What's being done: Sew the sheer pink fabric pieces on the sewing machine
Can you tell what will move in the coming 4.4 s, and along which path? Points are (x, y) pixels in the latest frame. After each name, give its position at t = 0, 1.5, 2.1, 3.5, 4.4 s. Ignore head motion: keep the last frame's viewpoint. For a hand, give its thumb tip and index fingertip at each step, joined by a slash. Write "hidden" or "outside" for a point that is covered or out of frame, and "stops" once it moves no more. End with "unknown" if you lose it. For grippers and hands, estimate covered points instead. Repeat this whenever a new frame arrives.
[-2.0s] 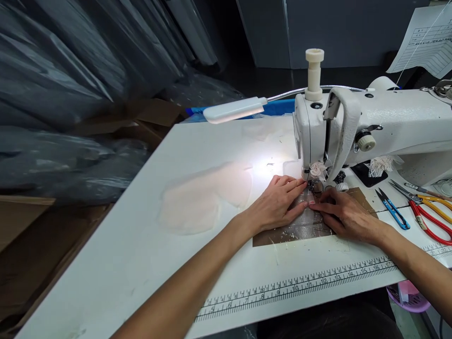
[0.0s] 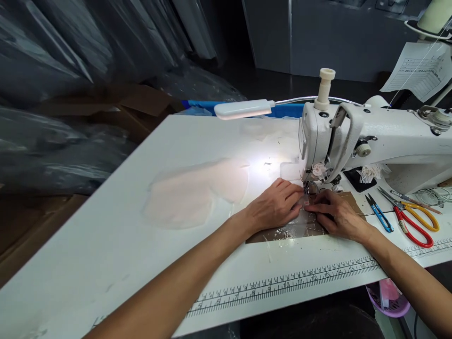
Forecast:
sheer pink fabric piece: (299, 209) (299, 202) (301, 195) (296, 194) (291, 184)
left hand: (301, 202)/(303, 198) (302, 200)/(302, 189) (304, 212)/(306, 212) (298, 216)/(305, 205) (299, 209)/(303, 194)
right hand: (316, 212)/(303, 210) (315, 207)/(303, 199) (329, 196)/(317, 196) (315, 210)/(303, 200) unknown

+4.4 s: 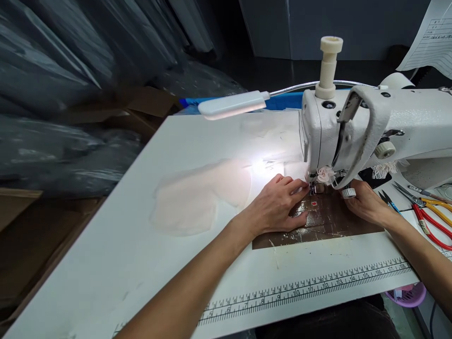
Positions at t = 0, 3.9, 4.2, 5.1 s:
sheer pink fabric piece: (297, 184) (300, 187) (298, 184) (287, 216)
blue thread snips: (390, 202) (390, 202) (393, 210) hidden
left hand: (306, 211)/(310, 194) (297, 196)/(301, 192) (295, 199)/(293, 206) (297, 230)/(300, 232)

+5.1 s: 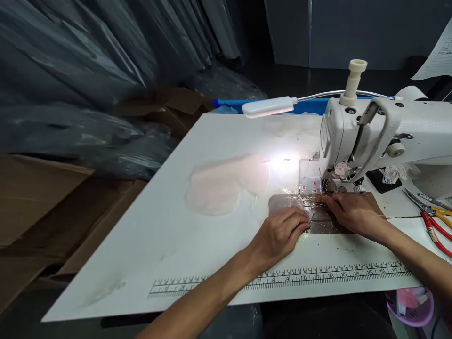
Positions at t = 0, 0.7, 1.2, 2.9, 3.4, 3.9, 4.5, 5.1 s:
sheer pink fabric piece: (300, 207) (299, 214) (305, 209) (306, 203) (302, 201) (303, 208) (309, 209) (310, 207)
left hand: (308, 220)/(311, 223) (327, 264)/(322, 251) (310, 234)/(316, 221) (316, 177)/(314, 184) (301, 165)/(302, 170) (305, 201)/(312, 193) (318, 190)/(319, 183) (312, 186)/(321, 186)
right hand: (324, 197)/(331, 213) (323, 204)/(337, 219) (338, 212)/(349, 224) unknown

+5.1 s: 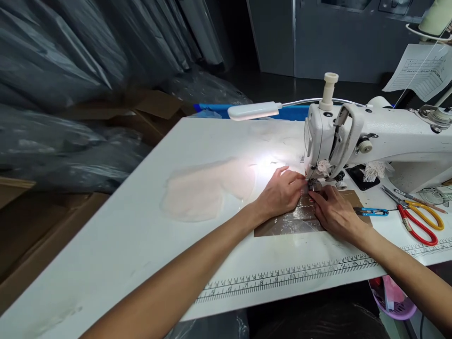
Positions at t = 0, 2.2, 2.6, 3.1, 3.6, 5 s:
left hand: (298, 186)/(307, 186) (307, 218)/(312, 218) (301, 212)/(301, 212) (306, 215)/(302, 212) (302, 213)/(302, 208) (306, 219)/(307, 209)
right hand: (316, 204)/(309, 195) (349, 223)/(335, 211) (309, 212)/(302, 210) (308, 210)/(308, 211) (307, 216)/(304, 215) (311, 210)/(314, 212)

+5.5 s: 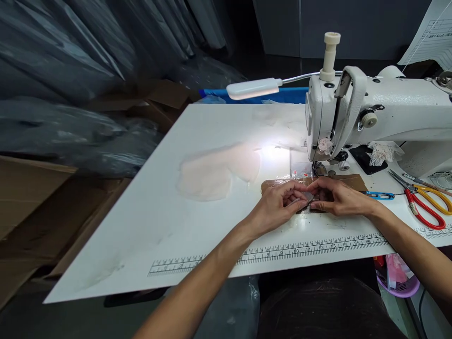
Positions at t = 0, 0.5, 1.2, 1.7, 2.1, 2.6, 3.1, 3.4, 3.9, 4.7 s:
sheer pink fabric piece: (304, 194) (305, 192) (305, 194) (304, 195) (303, 200) (316, 200) (311, 203) (320, 209) (327, 200) (308, 190)
left hand: (307, 201)/(309, 191) (308, 202)/(309, 191) (308, 205)/(311, 180) (309, 200)/(311, 204) (312, 204)/(315, 206) (315, 212)/(311, 207) (304, 209)/(299, 218) (313, 244)/(308, 247) (324, 207)/(318, 200) (305, 182)/(307, 176)
right hand: (310, 206)/(305, 194) (309, 199)/(316, 200) (309, 200)/(314, 203) (315, 190)/(317, 191) (316, 197)/(320, 200) (330, 190)/(333, 195) (304, 225)/(309, 226) (344, 181)/(348, 186) (346, 187)/(347, 192) (319, 185)/(321, 190)

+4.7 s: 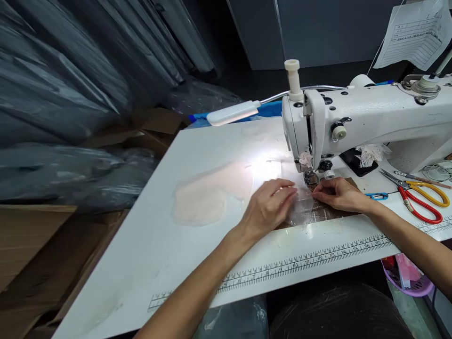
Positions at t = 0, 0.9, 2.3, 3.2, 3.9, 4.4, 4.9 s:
left hand: (296, 194)/(299, 187) (302, 199)/(304, 197) (310, 212)/(311, 215) (307, 211)/(307, 217) (305, 206)/(308, 194) (309, 220)/(309, 218) (294, 190)/(299, 185)
right hand: (311, 194)/(314, 199) (359, 306)/(360, 314) (318, 211)/(317, 214) (313, 216)/(315, 218) (309, 215)/(309, 206) (346, 247)/(350, 256) (323, 211)/(323, 213)

